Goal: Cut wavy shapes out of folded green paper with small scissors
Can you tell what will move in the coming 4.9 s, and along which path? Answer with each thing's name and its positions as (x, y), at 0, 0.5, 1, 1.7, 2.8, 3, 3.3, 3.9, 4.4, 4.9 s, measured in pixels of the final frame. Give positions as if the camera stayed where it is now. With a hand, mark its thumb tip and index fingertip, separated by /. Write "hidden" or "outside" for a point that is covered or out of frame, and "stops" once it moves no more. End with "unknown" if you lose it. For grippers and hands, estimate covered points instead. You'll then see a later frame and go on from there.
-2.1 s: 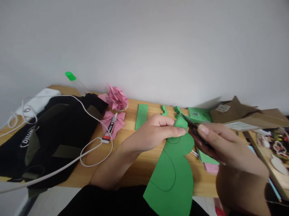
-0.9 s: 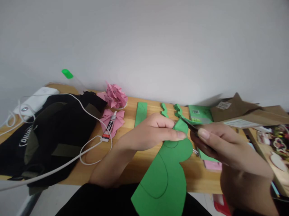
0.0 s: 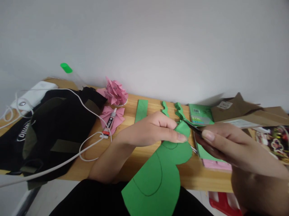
folded green paper with scalloped edge: (161, 168) (171, 171) (187, 193) (180, 161) (169, 143) (175, 141) (181, 137) (184, 127) (191, 122) (208, 126)
small blue-handled scissors: (199, 132) (206, 142) (219, 164) (199, 155) (184, 149) (192, 148) (198, 143) (199, 142) (208, 151) (206, 171)
left hand: (190, 140)/(162, 139) (201, 149)/(174, 145) (214, 174)/(188, 162) (186, 144)/(173, 150) (170, 141)/(172, 142) (173, 147)/(181, 149) (182, 152)/(186, 156) (185, 143)/(181, 153) (188, 142)/(182, 154) (199, 147)/(181, 157)
right hand: (202, 132)/(218, 153) (211, 144)/(221, 166) (227, 168)/(234, 189) (201, 153)/(187, 157) (176, 150)/(177, 153) (182, 144)/(183, 141) (189, 142)/(184, 149) (184, 145)/(191, 156) (191, 157)/(191, 160) (209, 163)/(204, 187)

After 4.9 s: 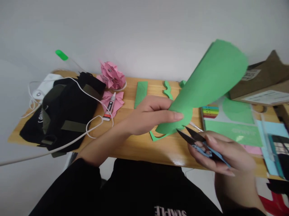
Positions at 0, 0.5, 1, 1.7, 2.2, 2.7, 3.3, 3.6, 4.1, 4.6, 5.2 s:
folded green paper with scalloped edge: (201, 87) (206, 102) (202, 108) (202, 115) (204, 113) (217, 98) (213, 85) (202, 87) (198, 88) (197, 91) (194, 88)
small blue-handled scissors: (202, 145) (196, 147) (196, 149) (195, 150) (189, 147) (201, 147) (218, 123) (216, 123) (223, 121) (226, 118) (227, 117)
left hand: (189, 115)/(168, 127) (188, 122)/(157, 122) (186, 123)/(158, 122) (199, 126)/(159, 118) (191, 121)/(159, 116) (192, 119)/(165, 116) (199, 114)/(177, 126) (197, 114)/(179, 127) (198, 113)/(179, 126) (198, 114)/(178, 127) (195, 112)/(177, 127)
right hand: (204, 135)/(198, 161) (196, 139)/(200, 164) (195, 140)/(204, 166) (192, 141)/(204, 164) (189, 144)/(208, 164) (214, 150)/(220, 165) (197, 121)/(194, 125) (186, 122)/(191, 125) (198, 118)/(196, 120) (200, 114)/(196, 119) (201, 113)/(198, 118)

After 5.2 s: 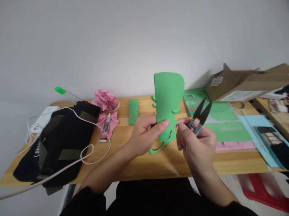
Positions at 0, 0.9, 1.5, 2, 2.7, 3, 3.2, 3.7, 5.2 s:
folded green paper with scalloped edge: (167, 104) (163, 99) (162, 99) (160, 98) (160, 99) (155, 125) (154, 126) (158, 129) (158, 129)
small blue-handled scissors: (197, 121) (176, 124) (174, 126) (173, 125) (180, 126) (183, 130) (184, 141) (187, 147) (187, 147)
thin curved green paper offcut: (159, 149) (159, 149) (159, 149) (159, 149) (159, 149) (159, 149) (159, 149) (166, 147) (207, 182)
green pack of coloured paper: (217, 116) (217, 116) (217, 116) (217, 116) (217, 116) (217, 116) (217, 116) (217, 116) (223, 120)
left hand: (171, 122)/(161, 137) (168, 116)/(160, 133) (166, 117)/(159, 132) (165, 116)/(158, 131) (164, 116)/(158, 130) (155, 136)/(145, 138) (150, 135)/(142, 136) (154, 152)/(152, 144) (210, 129)/(206, 130)
right hand: (179, 122)/(178, 126) (177, 128)/(173, 142) (176, 129)/(173, 143) (175, 129)/(171, 142) (183, 127)/(176, 140) (185, 132)/(179, 139) (178, 141)/(183, 143) (189, 150)/(189, 147) (220, 185)/(211, 186)

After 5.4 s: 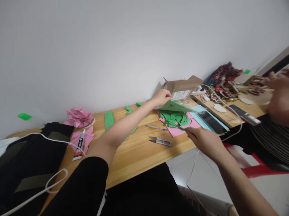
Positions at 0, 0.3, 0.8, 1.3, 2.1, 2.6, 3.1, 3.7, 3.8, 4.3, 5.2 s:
folded green paper with scalloped edge: (133, 131) (133, 131) (133, 131) (131, 129) (129, 127) (127, 130) (129, 128) (130, 130) (128, 130) (129, 138) (129, 132)
small blue-handled scissors: (161, 142) (161, 142) (161, 142) (161, 142) (161, 142) (164, 143) (156, 134) (154, 135) (154, 135) (152, 136) (152, 136)
thin curved green paper offcut: (177, 127) (171, 121) hidden hidden hidden hidden hidden hidden hidden hidden hidden
green pack of coloured paper: (174, 106) (173, 101) (173, 104) (176, 110) (171, 112) stops
left hand: (170, 99)/(171, 100) (172, 92)/(173, 92) (172, 95)/(173, 96) (172, 107)/(172, 108) (138, 136)/(141, 138) (122, 139)/(122, 134) (130, 135)/(125, 131) (122, 133)/(125, 136) (121, 134)/(123, 133) (120, 142)/(123, 143) (124, 139)/(122, 148)
right hand: (189, 133)/(186, 134) (176, 119)/(178, 117) (164, 125)/(166, 120) (168, 129)/(170, 125) (163, 146)/(162, 139) (167, 145)/(168, 145) (155, 135)/(155, 133) (134, 126)/(135, 136) (133, 132)/(135, 137) (139, 138)/(137, 138) (137, 130)/(140, 133)

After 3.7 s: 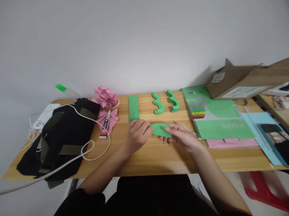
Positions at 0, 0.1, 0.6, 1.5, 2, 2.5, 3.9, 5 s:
folded green paper with scalloped edge: (159, 130) (158, 134) (151, 143) (147, 137) (155, 141) (149, 152) hidden hidden
small blue-handled scissors: (187, 140) (187, 141) (190, 147) (190, 147) (190, 147) (190, 147) hidden (184, 139)
left hand: (148, 127)/(150, 130) (146, 128)/(149, 128) (142, 134)/(144, 134) (150, 137)/(146, 145) (146, 134)/(146, 146) (152, 143)/(147, 157) (159, 125)/(155, 136) (148, 120)/(142, 132)
right hand: (165, 125)/(161, 134) (163, 132)/(163, 137) (165, 136)/(161, 135) (168, 131)/(170, 135) (177, 129)/(179, 130) (179, 131)/(180, 131) (168, 117)/(170, 130) (189, 146)/(185, 138)

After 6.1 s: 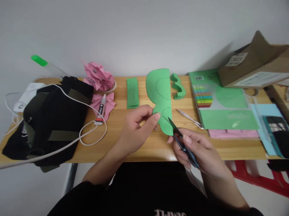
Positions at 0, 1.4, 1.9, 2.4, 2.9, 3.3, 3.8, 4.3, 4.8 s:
folded green paper with scalloped edge: (162, 100) (159, 101) (160, 101) (160, 102) (160, 102) (159, 101) (159, 100) (157, 97) (168, 120)
small blue-handled scissors: (182, 141) (179, 138) (179, 139) (180, 140) (179, 136) (178, 136) (178, 134) (179, 138) (209, 101)
left hand: (159, 114)/(155, 128) (157, 114)/(154, 128) (157, 115)/(153, 129) (158, 115)/(154, 129) (157, 114)/(153, 128) (158, 113)/(154, 127) (158, 113)/(154, 127) (154, 110)/(149, 124) (160, 127)/(146, 132)
right hand: (182, 135)/(170, 144) (180, 132)/(172, 145) (180, 133)/(174, 147) (180, 134)/(173, 147) (178, 132)/(173, 147) (177, 131)/(174, 145) (177, 129)/(176, 144) (179, 133)/(175, 147) (199, 96)/(196, 110)

